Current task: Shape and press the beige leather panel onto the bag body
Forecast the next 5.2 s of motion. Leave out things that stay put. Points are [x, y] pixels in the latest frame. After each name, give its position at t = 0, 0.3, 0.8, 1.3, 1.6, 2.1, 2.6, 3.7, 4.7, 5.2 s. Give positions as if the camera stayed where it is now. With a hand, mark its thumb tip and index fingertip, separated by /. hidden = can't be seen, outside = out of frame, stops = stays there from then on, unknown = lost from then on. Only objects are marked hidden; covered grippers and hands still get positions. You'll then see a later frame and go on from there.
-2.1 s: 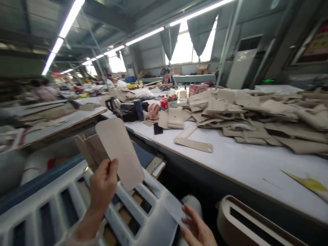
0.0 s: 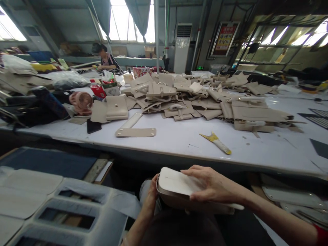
beige leather bag body: [187, 203] [181, 202] [176, 203] [180, 200] [185, 201] [188, 201] [190, 201] [192, 200] stops
right hand: [192, 198]/[181, 176] [192, 198]/[183, 181] [179, 188]/[177, 185] [175, 188]/[166, 183] [176, 187]/[165, 181] [170, 190]/[165, 179] [170, 189]/[166, 178] [171, 188]/[167, 176] [167, 188]/[162, 175] [167, 187]/[163, 178]

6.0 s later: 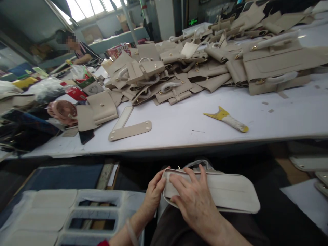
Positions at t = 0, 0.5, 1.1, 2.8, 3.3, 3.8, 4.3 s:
beige leather bag body: [209, 200] [208, 203] [205, 209] [198, 192] [211, 202] [214, 195] [214, 193]
rounded beige leather panel: [211, 191] [210, 194] [204, 196] [201, 190] [209, 195] [213, 189] [212, 186]
left hand: [166, 178]/[170, 171] [165, 182]/[167, 172] [171, 185]/[182, 182] [264, 209]/[257, 207] [246, 182]/[255, 192] stops
right hand: [173, 194]/[168, 182] [172, 200]/[169, 186] [245, 158]/[235, 156] [266, 191]/[253, 195] [261, 197]/[251, 202] [258, 189]/[251, 202] [264, 185]/[248, 200]

